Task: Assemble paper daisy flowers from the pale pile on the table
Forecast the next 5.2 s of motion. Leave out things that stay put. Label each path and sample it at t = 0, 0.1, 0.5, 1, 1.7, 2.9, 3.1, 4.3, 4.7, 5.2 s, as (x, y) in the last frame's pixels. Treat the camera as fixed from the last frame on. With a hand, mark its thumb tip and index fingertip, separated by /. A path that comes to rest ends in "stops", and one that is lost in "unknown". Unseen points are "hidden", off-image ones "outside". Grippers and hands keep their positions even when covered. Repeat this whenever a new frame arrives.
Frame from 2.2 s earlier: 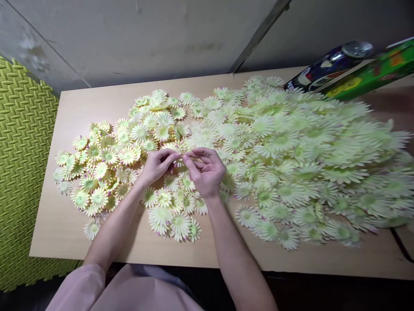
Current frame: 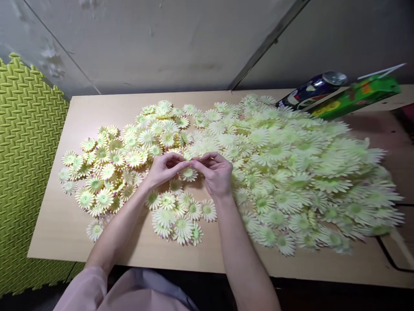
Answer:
layered pale paper daisy: (167, 201) (167, 201) (167, 201) (167, 201) (167, 201) (167, 201) (167, 201) (167, 201) (177, 187) (198, 172)
pale green-centered paper daisy: (183, 230) (183, 230) (183, 230) (183, 230) (183, 230) (182, 235) (192, 234) stops
pale paper daisy: (164, 220) (164, 220) (164, 220) (164, 220) (164, 220) (164, 220) (173, 217) (223, 186) hidden hidden
left hand: (191, 165)/(186, 164) (191, 166)/(186, 165) (191, 167)/(187, 166) (189, 164)/(187, 165) (190, 167)/(192, 157) (189, 164)/(189, 158) (188, 164)/(189, 159) (186, 161)/(189, 161) (185, 160)/(189, 161) (190, 173)/(191, 164)
right hand: (191, 162)/(201, 160) (190, 164)/(201, 162) (191, 163)/(200, 163) (237, 154)/(241, 151) (207, 209)/(205, 204) (191, 240)/(180, 232) (193, 223)/(187, 224) (206, 187)/(216, 175) (182, 194)/(183, 186) (198, 177)/(205, 168)

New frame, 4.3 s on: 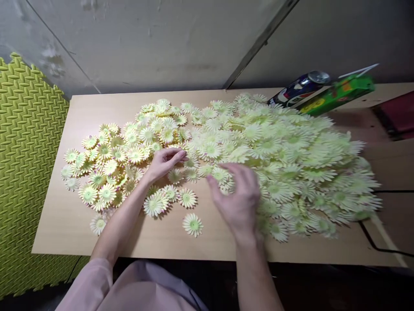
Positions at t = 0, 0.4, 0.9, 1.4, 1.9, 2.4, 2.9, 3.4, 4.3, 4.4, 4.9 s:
layered pale paper daisy: (169, 194) (178, 180) (198, 164) (190, 149) (189, 150) (189, 149) (187, 150) (184, 150) (188, 149) stops
left hand: (186, 154)/(188, 155) (185, 154)/(188, 155) (190, 165)/(191, 158) (188, 158)/(188, 154) (187, 154)/(185, 154) (186, 154)/(186, 155) (186, 151)/(181, 144) (180, 146)/(183, 144) (184, 153)/(183, 148) (184, 153)/(183, 148) (185, 153)/(186, 150)
right hand: (205, 178)/(215, 167) (183, 186)/(184, 179) (198, 169)/(204, 161) (194, 156)/(198, 150) (192, 157)/(195, 152) (189, 157)/(193, 152) (194, 156)/(197, 149) (187, 159)/(192, 150) (188, 158)/(193, 150) stops

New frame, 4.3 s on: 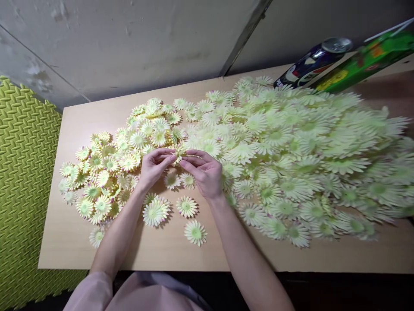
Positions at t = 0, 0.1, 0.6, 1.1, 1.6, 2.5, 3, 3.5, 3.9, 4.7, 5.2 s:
layered pale paper daisy: (179, 154) (179, 154) (181, 156) (178, 157) (179, 155) (177, 156) (180, 159) (176, 156) (170, 156) (174, 157) (179, 158)
left hand: (176, 159)/(175, 153) (176, 159)/(175, 152) (177, 158)/(178, 155) (177, 158)/(176, 160) (169, 153)/(169, 155) (173, 154)/(172, 155) (179, 163)/(179, 159) (168, 151)/(168, 157) (157, 146)/(158, 154) (169, 152)/(173, 153) (177, 159)/(178, 155)
right hand: (181, 163)/(186, 154) (182, 163)/(186, 154) (184, 163)/(187, 157) (183, 161)/(186, 157) (193, 157)/(198, 155) (185, 161)/(189, 155) (184, 162)/(189, 159) (187, 160)/(190, 162) (201, 156)/(210, 157) (184, 166)/(183, 164) (180, 164)/(184, 159)

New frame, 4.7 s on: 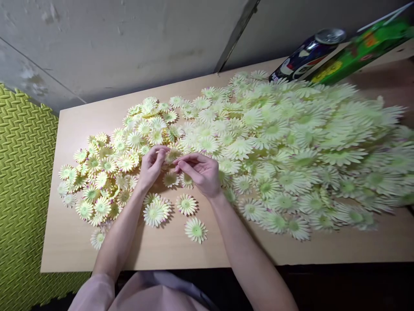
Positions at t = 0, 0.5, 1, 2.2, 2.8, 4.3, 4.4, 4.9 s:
left hand: (166, 151)/(171, 152) (175, 158)/(175, 154) (176, 158)/(177, 154) (176, 157)/(176, 156) (173, 156)/(173, 159) stops
right hand: (181, 165)/(181, 163) (178, 163)/(182, 158) (176, 165)/(180, 158) (181, 162)/(184, 154) (183, 161)/(187, 159) (175, 165)/(182, 158) (176, 164)/(183, 158) (177, 163)/(184, 156)

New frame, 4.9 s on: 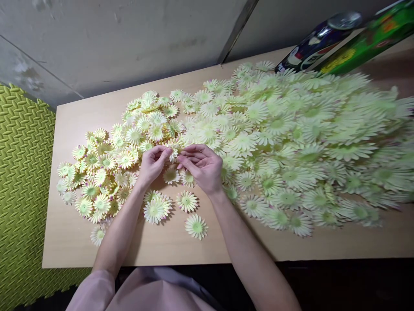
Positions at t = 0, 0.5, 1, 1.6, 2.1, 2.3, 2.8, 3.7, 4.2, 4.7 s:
layered yellow-green paper daisy: (188, 201) (188, 201) (188, 201) (188, 201) (188, 201) (188, 201) (188, 201) (186, 202) (178, 162) (177, 155)
left hand: (174, 150)/(173, 156) (175, 151)/(174, 156) (173, 151)/(173, 156) (180, 157)/(179, 152) (179, 156)/(180, 154) (179, 157)/(180, 155) (177, 154)/(177, 156) (174, 152)/(175, 155) (176, 159)/(177, 156) (178, 160)/(174, 153)
right hand: (177, 160)/(185, 152) (179, 159)/(186, 152) (203, 145)/(212, 148) (182, 156)/(191, 154) (181, 158)/(187, 152) (182, 156)/(188, 151) (185, 155)/(197, 153) (182, 197)/(195, 195) (181, 162)/(185, 154) (178, 163)/(180, 143)

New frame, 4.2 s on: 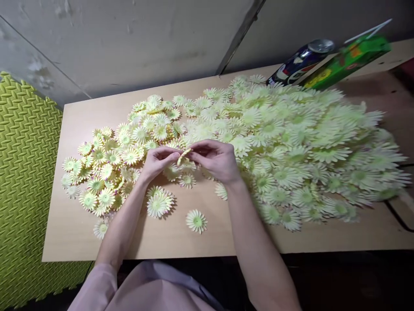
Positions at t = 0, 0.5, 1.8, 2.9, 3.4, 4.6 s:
layered yellow-green paper daisy: (184, 156) (183, 150) (184, 147) (180, 146) (182, 146) (185, 146)
left hand: (181, 155)/(181, 153) (182, 156)/(179, 150) stops
right hand: (186, 158)/(189, 151) (183, 158)/(185, 141) (184, 154)/(188, 145) (186, 150)/(185, 149) (185, 154)/(187, 147) (186, 153)/(189, 145)

